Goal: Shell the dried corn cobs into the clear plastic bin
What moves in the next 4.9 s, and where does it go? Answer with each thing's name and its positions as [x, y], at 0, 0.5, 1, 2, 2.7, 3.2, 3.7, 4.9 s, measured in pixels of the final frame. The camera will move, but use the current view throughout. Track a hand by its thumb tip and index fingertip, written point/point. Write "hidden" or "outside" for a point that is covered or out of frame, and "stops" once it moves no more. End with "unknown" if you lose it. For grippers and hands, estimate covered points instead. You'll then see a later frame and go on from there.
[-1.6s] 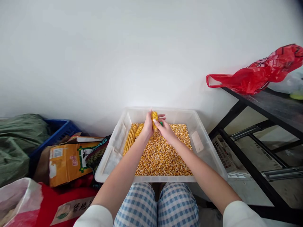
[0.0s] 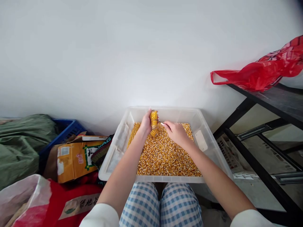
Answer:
dried yellow corn cob: [154, 120] [154, 122] [155, 123] hidden [157, 127] [156, 126] hidden [158, 127]
small green-handled screwdriver: [162, 124] [166, 126] [166, 126] [165, 129] [169, 128] [169, 126] [168, 127] [168, 129]
left hand: [151, 109]/[157, 112] [156, 110]/[160, 117] [156, 110]/[159, 119] unknown
right hand: [164, 125]/[163, 127] [164, 125]/[162, 126] [164, 125]/[162, 128] [164, 129]/[164, 133] [166, 130]/[164, 131] [167, 126]/[165, 128] [166, 127]/[166, 131] [166, 130]/[165, 132]

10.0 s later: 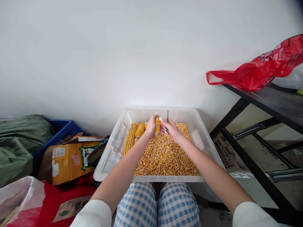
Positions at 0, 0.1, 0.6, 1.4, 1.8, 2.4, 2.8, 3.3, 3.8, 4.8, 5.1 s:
dried yellow corn cob: [158, 125] [160, 126] [160, 125] [154, 123] [154, 123] [152, 123] stops
small green-handled screwdriver: [168, 122] [168, 121] [168, 122] [163, 119] [160, 125] [161, 125] [161, 128] [162, 129] [161, 129] stops
left hand: [158, 115]/[161, 121] [158, 115]/[162, 120] [158, 114]/[159, 119] [151, 112]/[157, 117] [151, 112]/[155, 115] [148, 112]/[154, 117] [150, 111]/[155, 111] [151, 111]/[156, 112] [154, 112]/[156, 117] [147, 111]/[152, 113] [150, 112]/[155, 114]
right hand: [161, 120]/[166, 124] [159, 122]/[166, 124] [161, 124]/[166, 126] [164, 121]/[167, 127] [161, 125]/[161, 130] [161, 125]/[161, 131] [160, 128]/[161, 133] [160, 129]/[161, 135] [159, 130]/[161, 136] [158, 128]/[158, 133] [159, 129]/[159, 134]

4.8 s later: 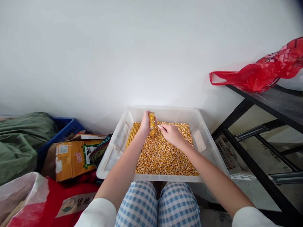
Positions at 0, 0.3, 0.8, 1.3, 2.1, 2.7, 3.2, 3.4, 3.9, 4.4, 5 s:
left hand: [150, 110]/[154, 113] [153, 111]/[157, 113] [148, 112]/[152, 114] [149, 109]/[154, 113] [149, 113]/[152, 115] [150, 110]/[154, 113] [149, 110]/[153, 112] [148, 110]/[153, 112] [148, 111]/[153, 113] [148, 110]/[153, 113] [144, 116]/[148, 118]
right hand: [160, 127]/[160, 133] [161, 128]/[161, 134] [161, 126]/[161, 132] [160, 128]/[162, 135] [159, 129]/[159, 135] [159, 130]/[162, 136] [159, 129]/[161, 136] [159, 129]/[162, 136] [159, 129]/[162, 136] [159, 129]/[160, 135] [156, 129]/[155, 136]

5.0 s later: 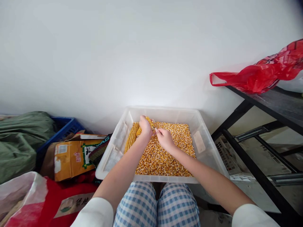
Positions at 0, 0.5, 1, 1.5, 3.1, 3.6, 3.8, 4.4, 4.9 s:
dried yellow corn cob: [150, 123] [149, 119] [150, 119] [152, 121] hidden [149, 121] [148, 118] [149, 120] [157, 123]
small green-handled screwdriver: [157, 130] [159, 127] [158, 129] [158, 129] [158, 130] [158, 129] [158, 129] [158, 124] [165, 121]
left hand: [144, 116]/[148, 118] [146, 109]/[150, 110] [150, 107]/[152, 112] [152, 109]/[154, 113] unknown
right hand: [156, 130]/[155, 137] [158, 127]/[157, 134] [157, 129]/[157, 135] [159, 130]/[159, 136] [157, 130]/[157, 136] [157, 130]/[157, 136] [157, 129]/[156, 136] [158, 126]/[159, 133] [158, 125]/[160, 126]

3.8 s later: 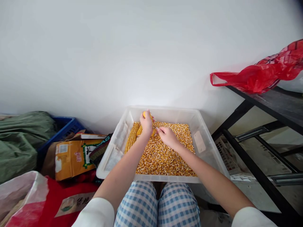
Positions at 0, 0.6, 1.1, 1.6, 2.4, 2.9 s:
dried yellow corn cob: [148, 118] [149, 120] [157, 122] [154, 121] [161, 124] [163, 125]
small green-handled screwdriver: [159, 129] [158, 124] [165, 121] [169, 120] stops
left hand: [148, 110]/[149, 114] [143, 109]/[148, 114] [155, 112]/[159, 116] [151, 111]/[158, 115] [158, 111]/[168, 119] [161, 112]/[170, 120]
right hand: [157, 129]/[156, 136] [158, 126]/[159, 133] [159, 125]/[161, 125] [162, 122]/[165, 125] [159, 125]/[164, 127] [159, 125]/[166, 126]

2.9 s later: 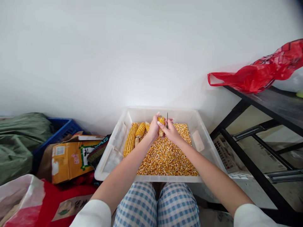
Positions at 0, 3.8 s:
dried yellow corn cob: [161, 125] [155, 122]
left hand: [159, 113]/[169, 120] [154, 110]/[154, 115]

